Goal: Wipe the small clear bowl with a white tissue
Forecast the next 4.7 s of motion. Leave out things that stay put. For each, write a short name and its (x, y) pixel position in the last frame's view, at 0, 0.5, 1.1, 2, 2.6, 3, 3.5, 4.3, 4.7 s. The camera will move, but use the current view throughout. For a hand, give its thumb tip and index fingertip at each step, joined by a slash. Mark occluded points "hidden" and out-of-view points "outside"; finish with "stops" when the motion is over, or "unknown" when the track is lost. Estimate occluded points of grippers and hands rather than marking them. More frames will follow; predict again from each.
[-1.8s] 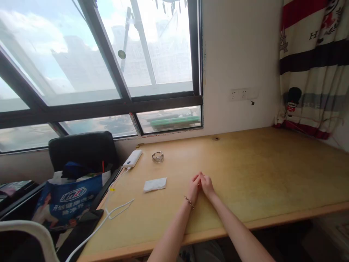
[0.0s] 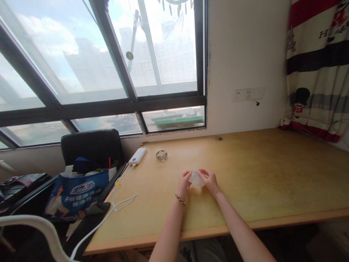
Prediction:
white tissue: (197, 178) (201, 176) (196, 173) (199, 178) (197, 176) (195, 171) (200, 170) (201, 161) (200, 163)
small clear glass bowl: (161, 155) (161, 155) (161, 155) (161, 155) (161, 155) (161, 155) (162, 154) (188, 158) (197, 163)
left hand: (193, 172)/(194, 173) (199, 176)/(199, 176) (200, 176)/(199, 174) (193, 171)/(194, 173) (194, 173)/(195, 173) (193, 172)/(193, 171) (170, 159)/(168, 156) (188, 166)/(188, 163) (195, 169)/(191, 162)
right hand: (200, 174)/(199, 171) (204, 171)/(204, 171) (200, 173)/(198, 173) (203, 171)/(200, 170) (207, 168)/(202, 171) (200, 169)/(198, 170) (204, 166)/(204, 168) (207, 162)/(203, 162) (203, 164)/(202, 160)

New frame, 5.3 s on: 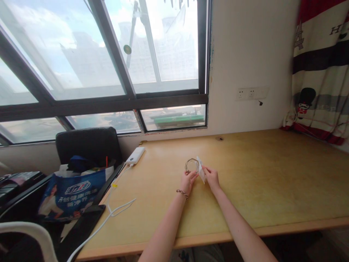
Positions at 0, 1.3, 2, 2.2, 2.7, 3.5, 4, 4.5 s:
white tissue: (201, 170) (202, 179) stops
small clear glass bowl: (192, 167) (197, 172) (200, 170) (201, 172) (198, 176) (199, 172) (198, 175) (203, 170)
left hand: (196, 171)/(192, 171) (198, 173)/(196, 169) (202, 176)/(202, 170) (201, 174)/(202, 172) (194, 171)/(196, 181) (197, 172)/(201, 175) (191, 170)/(196, 181) (204, 177)/(204, 169)
right hand: (204, 167)/(201, 167) (202, 170)/(200, 173) (202, 171)/(200, 175) (202, 171)/(203, 175) (200, 173)/(199, 175) (203, 170)/(203, 173) (202, 170)/(201, 175) unknown

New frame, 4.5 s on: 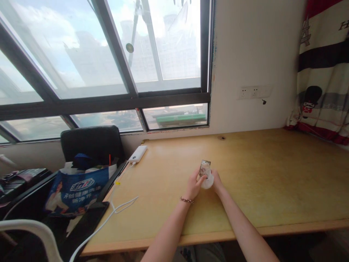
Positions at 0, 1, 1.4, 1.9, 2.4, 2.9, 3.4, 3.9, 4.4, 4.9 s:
white tissue: (204, 180) (206, 180) (205, 183) (203, 174) (206, 168) (205, 163) (201, 167) (204, 167) (201, 165) (197, 169)
small clear glass bowl: (205, 169) (200, 172) (201, 180) (194, 166) (199, 169) (195, 166) (198, 167) (200, 165) stops
left hand: (206, 175)/(206, 168) (203, 174)/(202, 175) (201, 173)/(201, 180) (190, 166)/(195, 166) (199, 171)/(201, 169) (198, 170)/(198, 166) (199, 172)/(200, 170) (201, 173)/(197, 163) (206, 176)/(199, 162) (203, 174)/(204, 167)

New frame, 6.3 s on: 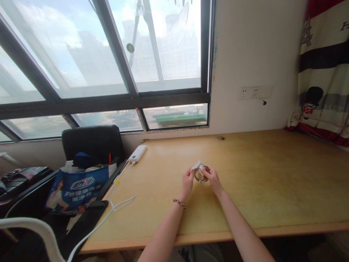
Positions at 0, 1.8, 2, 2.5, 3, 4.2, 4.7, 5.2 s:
white tissue: (197, 167) (206, 166) (199, 168) (201, 170) (199, 169) (203, 167) (198, 165) (200, 176)
small clear glass bowl: (202, 174) (213, 169) (207, 173) (202, 179) (205, 171) (208, 168) (202, 179) (208, 170)
left hand: (196, 169)/(199, 166) (206, 179)/(210, 170) (197, 170)/(202, 169) (199, 172)/(202, 168) (198, 170)/(199, 166) (200, 177)/(207, 171) (200, 177)/(206, 172) (199, 176)/(202, 170)
right hand: (203, 170)/(201, 168) (214, 168)/(211, 165) (209, 169)/(210, 172) (204, 169)/(201, 170) (211, 167)/(207, 165) (214, 165)/(212, 165) (204, 169)/(202, 169) (215, 164)/(214, 170)

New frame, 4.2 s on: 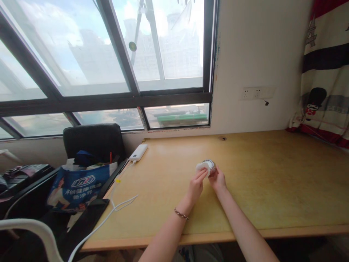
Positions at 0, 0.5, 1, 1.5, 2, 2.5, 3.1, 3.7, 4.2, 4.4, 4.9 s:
white tissue: (204, 167) (200, 165) (202, 176) (203, 177) (203, 176) (200, 172) (201, 171) (204, 179) (200, 179) (198, 177) (200, 175)
small clear glass bowl: (209, 168) (203, 179) (209, 170) (208, 167) (207, 163) (206, 166) (205, 172) (206, 167) (203, 167) (201, 167) (200, 167)
left hand: (202, 177)/(209, 171) (202, 177)/(208, 172) (200, 176)/(203, 170) (203, 174)/(205, 170) (204, 176)/(206, 172) (200, 174)/(200, 165) (198, 174)/(201, 166) (204, 181)/(206, 173) (202, 175)/(203, 171) (195, 168)/(198, 168) (195, 168)/(199, 168)
right hand: (215, 166)/(213, 165) (205, 169)/(203, 169) (216, 164)/(215, 170) (215, 163)/(213, 166) (207, 167)/(205, 167) (205, 170)/(204, 173) (213, 166)/(212, 170) (214, 165)/(212, 167) (205, 171)/(202, 172) (201, 173)/(199, 174) (208, 165)/(205, 165)

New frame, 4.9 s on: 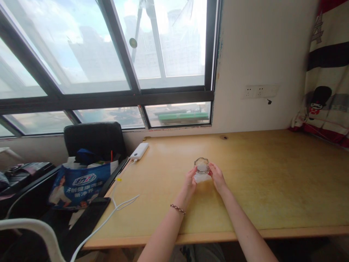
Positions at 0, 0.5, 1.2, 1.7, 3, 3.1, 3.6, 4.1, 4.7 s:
white tissue: (202, 175) (198, 173) (196, 169) (199, 171) (201, 176) (202, 176) (203, 175) (203, 174) (208, 176)
left hand: (197, 167)/(201, 167) (195, 167)/(197, 167) (203, 177)/(204, 176) (206, 181)/(208, 176) (199, 170)/(202, 169) (199, 169)/(203, 170) (201, 170)/(204, 168) (200, 169)/(199, 162) (198, 168)/(203, 168)
right hand: (210, 165)/(207, 164) (211, 167)/(210, 168) (203, 173)/(207, 171) (208, 169)/(214, 169) (214, 166)/(217, 168) (214, 166)/(217, 168) (211, 167)/(210, 165) (211, 166)/(208, 166) (214, 165)/(211, 160)

